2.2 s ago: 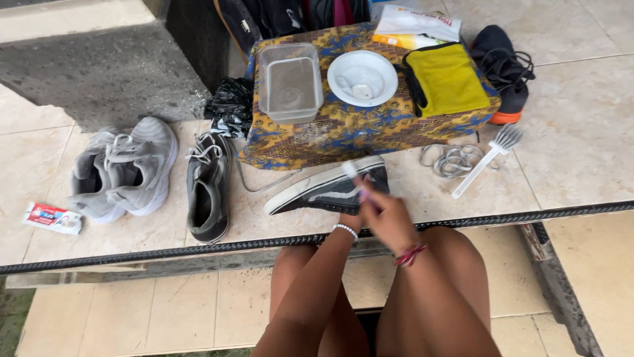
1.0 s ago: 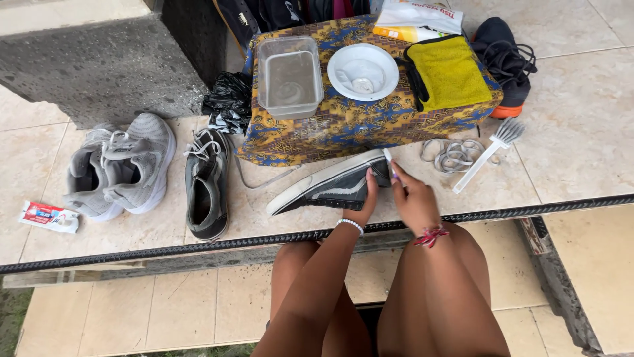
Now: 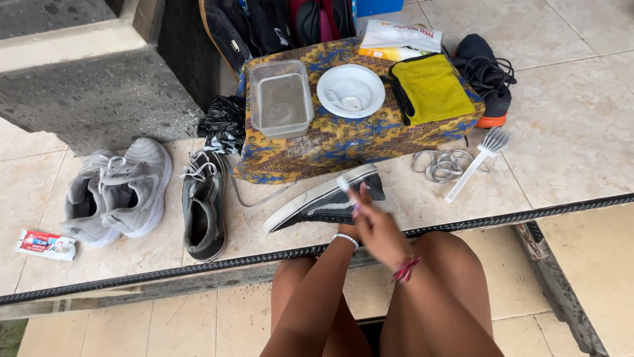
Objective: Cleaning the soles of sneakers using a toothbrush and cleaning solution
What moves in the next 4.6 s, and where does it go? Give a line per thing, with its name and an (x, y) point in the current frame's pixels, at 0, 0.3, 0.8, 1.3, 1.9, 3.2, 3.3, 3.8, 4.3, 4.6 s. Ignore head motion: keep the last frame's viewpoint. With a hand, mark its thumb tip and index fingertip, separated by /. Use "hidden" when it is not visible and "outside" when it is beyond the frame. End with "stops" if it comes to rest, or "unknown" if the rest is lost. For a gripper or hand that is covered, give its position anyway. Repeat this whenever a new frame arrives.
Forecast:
white and purple toothbrush: (352, 197) (376, 178) (370, 183) (373, 185) (341, 226) (383, 191) (376, 194) (371, 202) (389, 197) (386, 195)
left hand: (367, 208)/(358, 198) (357, 215)/(347, 203) (337, 244)/(330, 231) (335, 246)/(329, 233) (367, 204)/(361, 194) (378, 205)/(374, 199) (380, 206)/(375, 200) (372, 210)/(367, 202) (375, 212)/(370, 203) (377, 212)/(372, 204)
right hand: (362, 220)/(350, 196) (381, 192)/(376, 170) (374, 196)/(369, 179) (379, 198)/(375, 182) (355, 236)/(348, 227) (393, 218)/(382, 193) (387, 224)/(375, 198) (386, 227)/(371, 202) (399, 226)/(388, 200) (396, 226)/(386, 197)

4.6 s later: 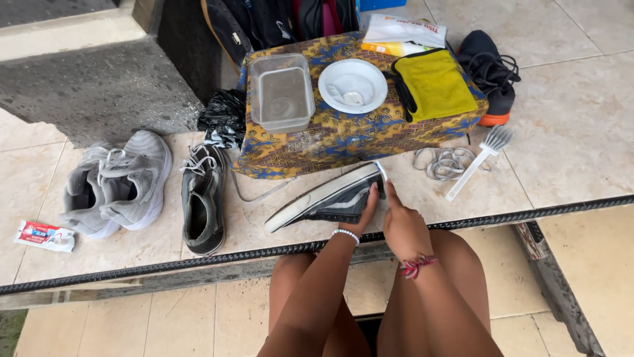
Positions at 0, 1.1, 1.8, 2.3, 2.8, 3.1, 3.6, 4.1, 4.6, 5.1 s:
black sneaker with white side stripe: (330, 199) (330, 198) (332, 193) (333, 187) (330, 186) (326, 185) (333, 194) (336, 196) stops
white and purple toothbrush: (385, 179) (386, 173) (345, 188) (363, 173) (364, 171) (348, 137) (293, 106) (282, 116) (291, 116) (289, 115)
left hand: (377, 201)/(372, 193) (378, 208)/(373, 197) (381, 197)/(373, 186) (384, 197)/(374, 183) (282, 200)/(284, 215) (284, 199)/(272, 206) (300, 209)/(284, 213) (306, 211)/(290, 208) (302, 215)/(293, 208) (303, 214)/(294, 205)
right hand: (394, 210)/(386, 181) (396, 201)/(387, 175) (362, 210)/(349, 194) (378, 192)/(369, 178) (379, 193)/(369, 176) (361, 157)/(358, 143) (300, 108)/(304, 113) (292, 114)/(300, 124) (303, 118)/(302, 123) (301, 113)/(298, 116)

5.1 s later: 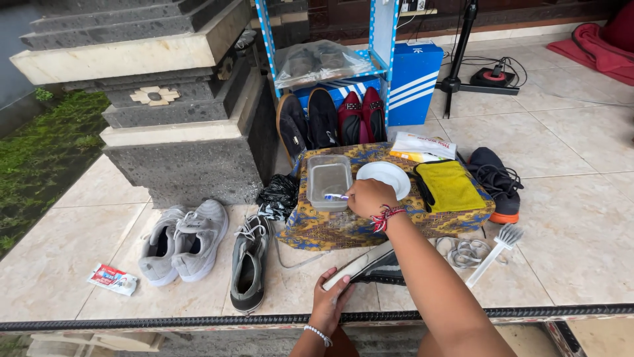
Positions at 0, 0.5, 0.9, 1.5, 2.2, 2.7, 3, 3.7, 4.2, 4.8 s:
black sneaker with white side stripe: (374, 265) (372, 257) (369, 250) (376, 255) (379, 257) (382, 257) (383, 259) (379, 257) (381, 255) (383, 251)
white and purple toothbrush: (342, 197) (339, 193) (366, 233) (362, 266) (383, 259) (390, 258) (404, 256) (397, 261) (411, 247) (377, 258)
left hand: (345, 275)/(336, 269) (340, 265)/(337, 261) (344, 256)/(332, 259) (342, 259)/(332, 263) (343, 260)/(336, 264) (349, 260)/(337, 264) (349, 259)/(339, 265) (345, 258)/(335, 252) (360, 246)/(356, 240) (363, 231)/(363, 229)
right hand: (351, 197)/(347, 199) (348, 192)/(343, 196) (382, 250)/(371, 230) (381, 287)/(365, 267) (393, 286)/(382, 257) (398, 281)/(392, 262) (411, 280)/(408, 252) (404, 286)/(397, 254) (418, 268)/(411, 244) (391, 284)/(379, 258)

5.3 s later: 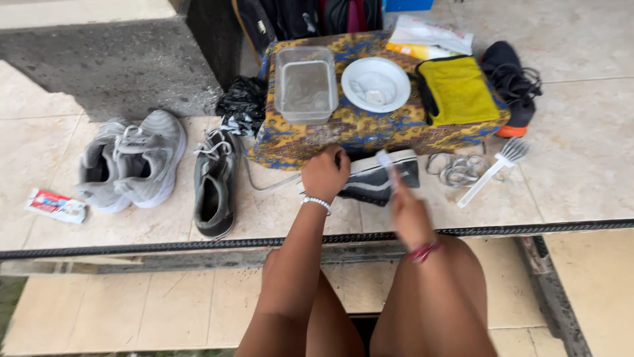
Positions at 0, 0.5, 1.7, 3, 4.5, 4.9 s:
white and purple toothbrush: (391, 172) (408, 161) (420, 159) (375, 185) (409, 169) (423, 166)
left hand: (345, 156)/(343, 156) (343, 151)/(341, 155) (343, 152)/(339, 155) (364, 148)/(344, 155) (368, 162)/(343, 164) (371, 162)/(345, 166)
right hand: (399, 199)/(391, 169) (413, 189)/(407, 155) (423, 179)/(418, 155) (389, 201)/(377, 183) (414, 194)/(410, 169) (426, 184)/(425, 160)

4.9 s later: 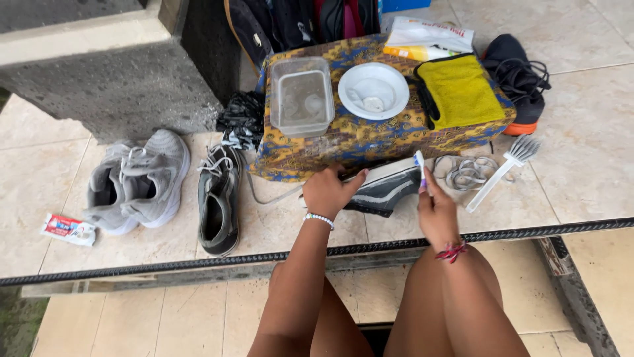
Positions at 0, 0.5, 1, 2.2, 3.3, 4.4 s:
black sneaker with white side stripe: (369, 187) (373, 186) (369, 189) (376, 184) stops
white and purple toothbrush: (422, 173) (413, 180) (426, 173) (355, 193) (363, 193) (433, 172)
left hand: (367, 173)/(343, 176) (369, 169)/(342, 172) (305, 174)/(312, 174) (317, 180)/(321, 178) (344, 187)/(332, 177) (321, 178)/(331, 183)
right hand: (426, 192)/(424, 167) (414, 203)/(409, 177) (426, 199)/(424, 171) (367, 219)/(353, 189) (374, 219)/(365, 192) (433, 196)/(434, 170)

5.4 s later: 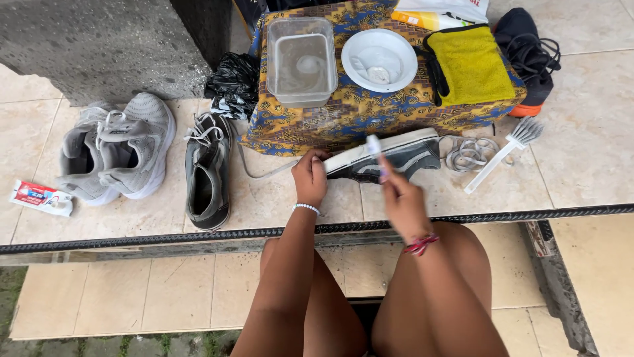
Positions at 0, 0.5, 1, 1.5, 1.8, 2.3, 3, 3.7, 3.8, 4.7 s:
white and purple toothbrush: (379, 160) (400, 154) (407, 152) (347, 177) (368, 157) (347, 172) (398, 160) (383, 165) (408, 155) (400, 157)
left hand: (315, 160)/(327, 159) (317, 161)/(329, 160) (317, 159)/(328, 159) (314, 162)/(326, 156) (315, 164)/(311, 142) (316, 163)/(321, 147) (315, 167)/(320, 152) (315, 165)/(324, 154) (316, 165)/(325, 156) (313, 165)/(324, 161)
right hand: (387, 186)/(379, 159) (406, 179)/(402, 154) (413, 177)/(409, 152) (358, 202)/(343, 171) (377, 183)/(368, 152) (356, 200)/(343, 167) (404, 182)/(401, 157) (390, 198)/(379, 176) (413, 179)/(405, 152) (403, 184)/(399, 154)

